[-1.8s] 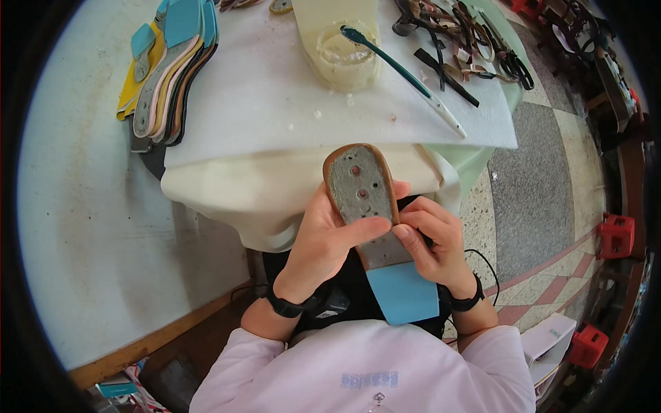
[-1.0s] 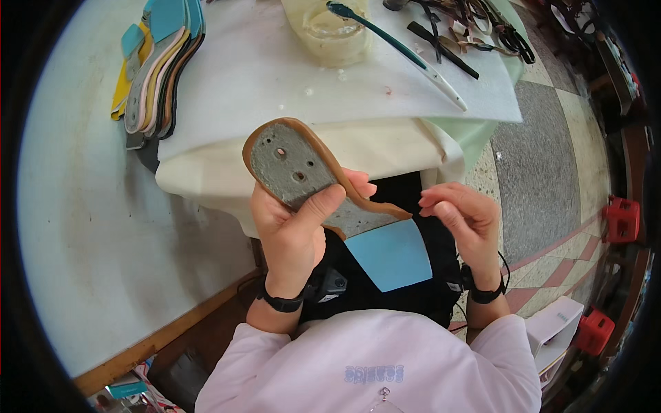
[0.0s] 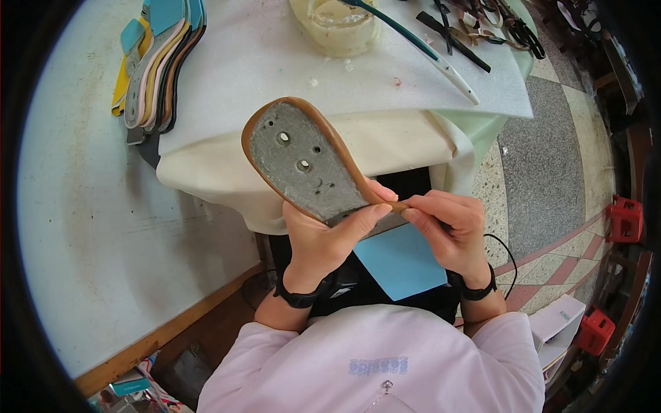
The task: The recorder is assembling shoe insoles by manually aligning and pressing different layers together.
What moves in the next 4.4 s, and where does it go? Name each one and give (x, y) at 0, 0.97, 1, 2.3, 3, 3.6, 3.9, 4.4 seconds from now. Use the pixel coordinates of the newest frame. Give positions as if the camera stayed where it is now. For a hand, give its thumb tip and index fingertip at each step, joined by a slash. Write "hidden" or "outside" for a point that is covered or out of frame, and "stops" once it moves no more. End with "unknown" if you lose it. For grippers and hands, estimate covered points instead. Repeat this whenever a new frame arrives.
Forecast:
gray insole with blue toe pad and brown trim: (344, 204) (339, 201) (340, 202) (342, 195) (359, 216) (360, 215) (361, 214) (361, 236)
left hand: (383, 205)/(379, 189) (367, 197)/(363, 185) (367, 197)/(362, 184) (365, 199)/(360, 186) (317, 165)/(346, 115) (327, 163)/(338, 135) (337, 160)/(347, 132) (278, 161)/(362, 148)
right hand: (410, 214)/(410, 206) (390, 227)/(390, 215) (391, 229)/(390, 215) (395, 223)/(394, 221) (405, 220)/(407, 225) (403, 220)/(405, 223) (403, 219)/(403, 221) (393, 228)/(390, 229)

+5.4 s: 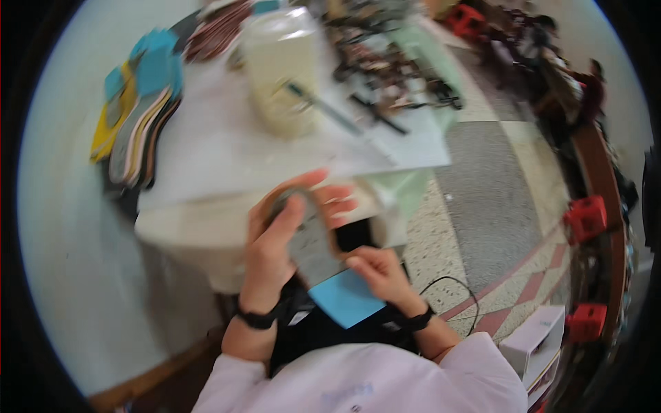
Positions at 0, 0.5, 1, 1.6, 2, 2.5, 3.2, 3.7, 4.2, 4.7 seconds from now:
gray insole with blue toe pad and brown trim: (319, 260) (307, 264) (296, 258) (295, 264) (299, 268) (317, 273) (325, 276) (321, 280) (330, 267) (348, 244)
left hand: (295, 197)/(320, 174) (268, 197)/(284, 176) (272, 201)/(285, 181) (277, 220)/(281, 195) (295, 227)/(300, 202) (323, 233)/(328, 213) (306, 217)/(335, 211) (305, 210)/(334, 224) (300, 225)/(330, 210) (333, 255)/(335, 246)
right hand: (348, 262)/(349, 268) (343, 265)/(343, 269) (335, 257)/(338, 265) (333, 262)/(327, 260) (325, 270)/(334, 271) (326, 260)/(333, 264) (341, 243)/(338, 248) (336, 248)/(340, 259) (355, 229)/(349, 233) (383, 189)/(367, 187)

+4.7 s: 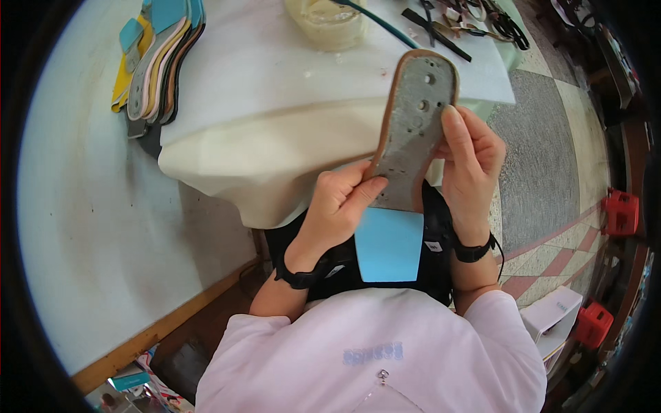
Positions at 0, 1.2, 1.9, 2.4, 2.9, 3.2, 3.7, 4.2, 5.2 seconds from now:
gray insole with blue toe pad and brown trim: (404, 172) (374, 102) (360, 107) (358, 60) (377, 63) (380, 67) (391, 81) (397, 88) (415, 89)
left hand: (384, 184)/(386, 174) (267, 136)/(280, 106) (286, 200)/(313, 152) (309, 158)/(313, 106) (323, 169)/(318, 115) (333, 170)/(325, 120) (349, 173)/(340, 126) (363, 176)/(355, 128) (367, 179)/(361, 134)
right hand: (452, 112)/(431, 108) (420, 131)/(420, 131) (456, 70)/(455, 21) (453, 67)/(428, 56) (451, 54)/(423, 66) (451, 60)/(427, 74) (442, 72)/(422, 79) (424, 91)/(420, 94) (470, 81)/(444, 89)

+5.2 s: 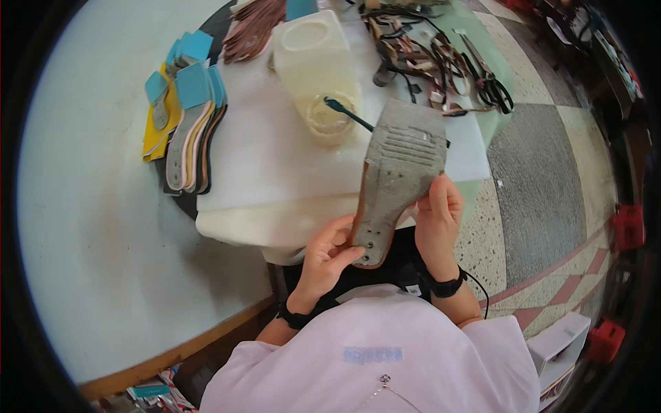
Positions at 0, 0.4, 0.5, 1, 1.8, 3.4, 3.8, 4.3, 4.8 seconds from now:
gray insole with blue toe pad and brown trim: (397, 182) (373, 190) (366, 193) (364, 195) (367, 197) (350, 190) (373, 195) (377, 193) (319, 143)
left hand: (361, 249)/(357, 215) (348, 223)/(352, 203) (338, 208)/(348, 194) (332, 202)/(346, 194) (328, 207)/(345, 199) (350, 184)/(376, 188) (364, 189)/(393, 189) (343, 173)/(353, 174) (280, 126)/(297, 125)
right hand: (438, 177)/(417, 185) (410, 182)/(399, 200) (405, 184)/(391, 196) (387, 199)/(383, 198) (402, 189)/(396, 199) (376, 176)/(364, 178) (402, 172)/(396, 175) (404, 174)/(399, 175) (376, 239)/(365, 246)

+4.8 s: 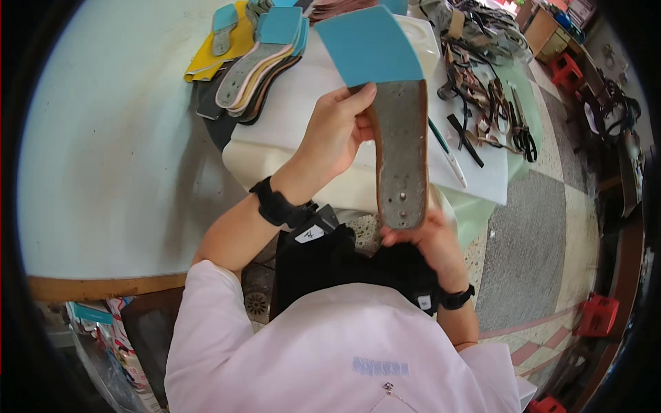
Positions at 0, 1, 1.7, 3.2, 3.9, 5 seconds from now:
gray insole with blue toe pad and brown trim: (399, 116) (536, 164) (557, 185) (568, 205) (402, 125) (418, 169)
left hand: (374, 87)/(385, 94) (529, 133)/(533, 146) (553, 156)/(556, 167) (565, 176)/(567, 183) (384, 94)/(390, 101) (403, 143)/(408, 153)
right hand: (404, 222)/(391, 227) (277, 295)/(274, 295) (299, 297)/(282, 284) (307, 286)/(301, 292) (368, 251)/(359, 260) (439, 161)/(428, 169)

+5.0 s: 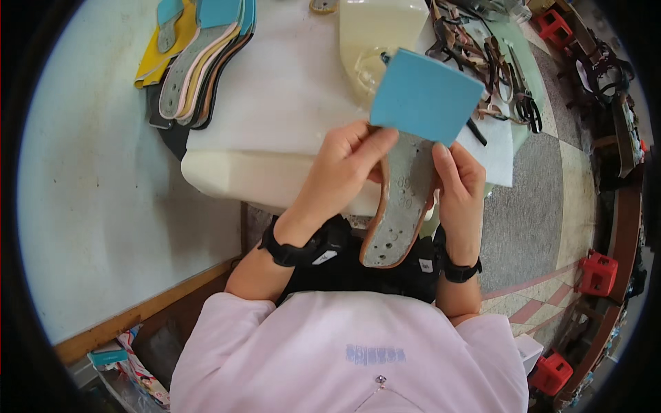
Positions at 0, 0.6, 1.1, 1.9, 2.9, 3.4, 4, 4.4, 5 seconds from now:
gray insole with blue toe pad and brown trim: (411, 160) (416, 175) (421, 178) (443, 160) (477, 158) (471, 152) (211, 48) (180, 48) (191, 48)
left hand: (390, 131)/(396, 140) (388, 143)/(385, 138) (400, 139)/(400, 150) (415, 183)/(400, 207) (393, 215)/(410, 201) (393, 216)/(405, 198) (202, 165)/(209, 145) (162, 125)/(173, 114) (149, 105)/(157, 94)
right hand: (436, 148)/(423, 156) (444, 166)/(431, 163) (447, 166)/(434, 164) (474, 152)/(460, 169) (506, 153)/(491, 148) (501, 148)/(484, 158) (451, 140)/(434, 142) (434, 142)/(424, 145) (429, 146)/(420, 148)

